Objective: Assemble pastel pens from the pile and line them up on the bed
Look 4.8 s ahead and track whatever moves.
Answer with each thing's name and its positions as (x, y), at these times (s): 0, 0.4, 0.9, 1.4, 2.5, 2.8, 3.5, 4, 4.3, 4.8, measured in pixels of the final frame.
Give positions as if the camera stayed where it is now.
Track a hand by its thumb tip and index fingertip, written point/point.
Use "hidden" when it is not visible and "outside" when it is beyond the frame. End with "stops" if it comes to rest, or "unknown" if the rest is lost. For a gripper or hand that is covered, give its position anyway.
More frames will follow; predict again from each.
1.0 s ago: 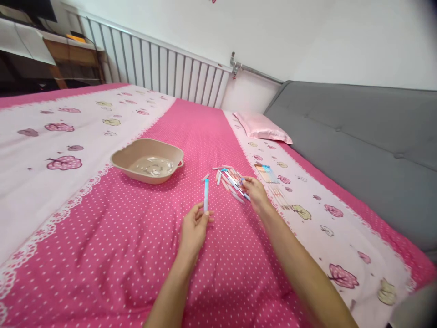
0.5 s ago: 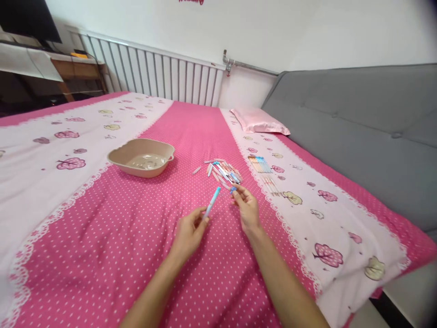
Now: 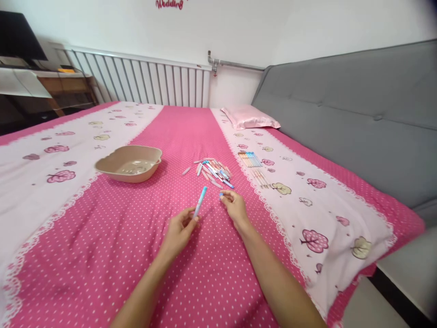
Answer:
turquoise pen: (200, 202) (190, 199) (178, 196) (178, 197) (191, 201) (195, 198) (194, 200) (194, 201) (193, 200) (188, 195)
small turquoise pen cap: hidden hidden hidden (204, 165) (214, 189) (212, 192) (209, 194) (207, 195) (207, 189) (196, 181)
left hand: (202, 218)/(199, 210) (193, 214)/(191, 208) (181, 209)/(181, 205) (179, 209)/(180, 205) (177, 208)/(183, 201) (178, 208)/(183, 201) (177, 207)/(181, 201) (178, 208)/(183, 201) (182, 211)/(186, 202) (185, 209)/(185, 201)
right hand: (221, 195)/(220, 191) (226, 192)/(223, 188) (212, 170)/(209, 166) (204, 166)/(203, 164) (213, 192)/(209, 187) (211, 194)/(206, 189) (209, 197)/(204, 192) (208, 198)/(202, 191) (206, 199)/(203, 186) (205, 203)/(204, 191)

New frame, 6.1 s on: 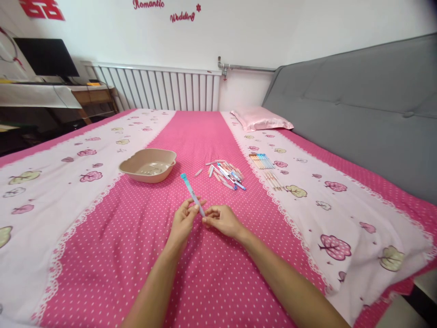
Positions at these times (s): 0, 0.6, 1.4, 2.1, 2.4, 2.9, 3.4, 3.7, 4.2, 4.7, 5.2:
turquoise pen: (194, 197) (194, 197) (193, 198) (192, 198) (194, 198) (238, 169) (277, 152) (279, 152) (274, 153) (271, 157) (270, 158)
small turquoise pen cap: (183, 176) (183, 177) (184, 178) (181, 180) (180, 180) (230, 151) (272, 138) (275, 141) (270, 145) (267, 149) (266, 151)
left hand: (202, 204)/(200, 199) (203, 204)/(200, 201) (202, 205)/(197, 203) (202, 206)/(196, 205) (204, 205)/(198, 203) (212, 200)/(210, 199) (216, 153)/(213, 154) (203, 142)/(199, 143) (202, 155)/(198, 154) stops
right hand: (201, 221)/(202, 219) (202, 217)/(202, 218) (201, 220)/(203, 215) (199, 217)/(203, 216) (204, 214)/(205, 214) (243, 182)/(245, 184) (280, 164)/(282, 166) (282, 161)/(284, 163) (276, 163)/(278, 163) stops

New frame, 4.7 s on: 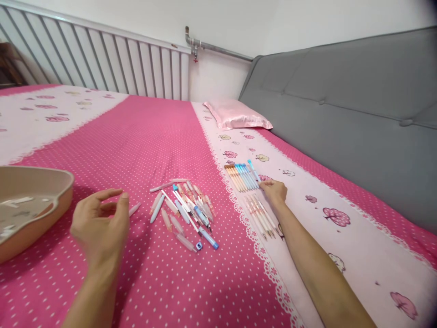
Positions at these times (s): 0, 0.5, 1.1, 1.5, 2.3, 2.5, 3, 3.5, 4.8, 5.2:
left hand: (125, 195)/(119, 190) (125, 194)/(120, 189) (124, 194)/(121, 190) (122, 194)/(121, 190) (123, 194)/(116, 189) (122, 194)/(117, 189) (123, 195)/(117, 191) (120, 195)/(120, 193) (119, 197)/(115, 193) (102, 199)/(101, 197)
right hand: (260, 183)/(262, 185) (260, 182)/(262, 184) (259, 182)/(261, 184) (262, 182)/(262, 184) (262, 182)/(261, 184) (261, 182)/(261, 184) (259, 183)/(260, 185) (260, 183)/(260, 185) (266, 180)/(265, 181) (242, 168)/(243, 165)

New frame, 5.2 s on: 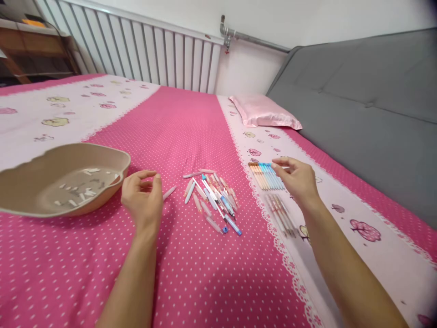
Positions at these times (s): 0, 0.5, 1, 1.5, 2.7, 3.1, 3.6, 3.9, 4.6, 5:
pale translucent lower pen barrel: (190, 191) (190, 191) (190, 191) (190, 193) (218, 199) (219, 199) (221, 197) (221, 196) (220, 191) (220, 193)
white pen refill: hidden hidden hidden hidden (251, 166) (244, 169) (240, 170) (240, 170) (223, 177) (221, 180)
left hand: (157, 175)/(155, 174) (163, 182)/(162, 182) (190, 199)/(189, 197) (184, 199)/(189, 200) (217, 208)/(219, 210) (219, 209)/(219, 211) (220, 210)/(220, 212) (220, 210)/(221, 211) (225, 206)/(225, 203) (227, 207)/(226, 202)
right hand: (273, 165)/(273, 162) (231, 179)/(229, 176) (221, 198)/(216, 197) (221, 212)/(222, 211) (244, 176)/(267, 148) (238, 178)/(257, 150) (234, 180)/(249, 150) (233, 181)/(248, 151) (228, 184)/(222, 169) (225, 186)/(219, 171)

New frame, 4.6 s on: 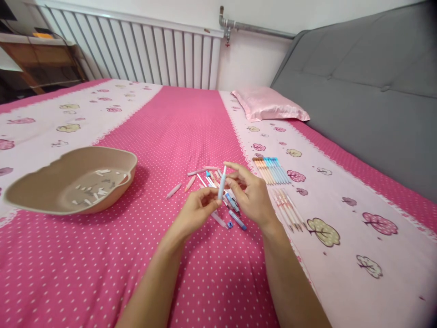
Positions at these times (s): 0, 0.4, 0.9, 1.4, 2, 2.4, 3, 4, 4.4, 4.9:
pale translucent lower pen barrel: (222, 187) (221, 188) (220, 193) (202, 188) (178, 184) (179, 183) (181, 182) (215, 189) (222, 192) (222, 193)
white pen refill: (224, 173) (222, 176) (219, 178) (201, 173) (174, 169) (175, 169) (178, 169) (219, 178) hidden hidden
periwinkle upper pen barrel with blue end: (238, 220) (238, 220) (238, 220) (238, 220) (238, 220) (238, 220) (239, 220) (245, 165) (241, 169) (233, 174)
left hand: (227, 201)/(227, 198) (229, 202)/(228, 197) (228, 199)/(228, 197) (211, 192)/(209, 193) (182, 185)/(184, 185) (182, 185)/(185, 184) (185, 184)/(187, 185) (216, 196)/(217, 201) (220, 199)/(221, 206) (221, 200)/(222, 207)
right hand: (229, 179)/(223, 164) (227, 182)/(220, 167) (225, 184)/(217, 168) (235, 182)/(232, 164) (233, 205)/(236, 202) (234, 206)/(231, 205) (243, 219)/(239, 216) (242, 168)/(238, 163) (237, 171)/(234, 166) (230, 177)/(225, 172)

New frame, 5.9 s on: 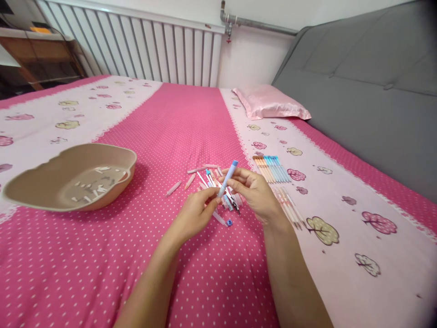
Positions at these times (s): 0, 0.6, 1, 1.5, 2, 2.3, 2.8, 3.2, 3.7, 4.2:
pale translucent lower pen barrel: (221, 192) (224, 193) (226, 194) (223, 193) (224, 194) (225, 196) (224, 194) (225, 195) (223, 198) (222, 207)
left hand: (222, 198)/(224, 205) (225, 200)/(227, 203) (227, 202)/(228, 202) (225, 199)/(228, 202) (228, 201)/(228, 201) (228, 201)/(229, 201) (226, 199)/(229, 206) (228, 201)/(229, 203) (232, 203)/(222, 206) (230, 198)/(237, 206)
right hand: (226, 180)/(221, 172) (225, 181)/(226, 175) (223, 182)/(229, 177) (226, 181)/(225, 167) (224, 186)/(226, 170) (223, 186)/(224, 168) (227, 183)/(221, 167) (225, 187)/(222, 170) (221, 188)/(220, 173) (225, 188)/(220, 175)

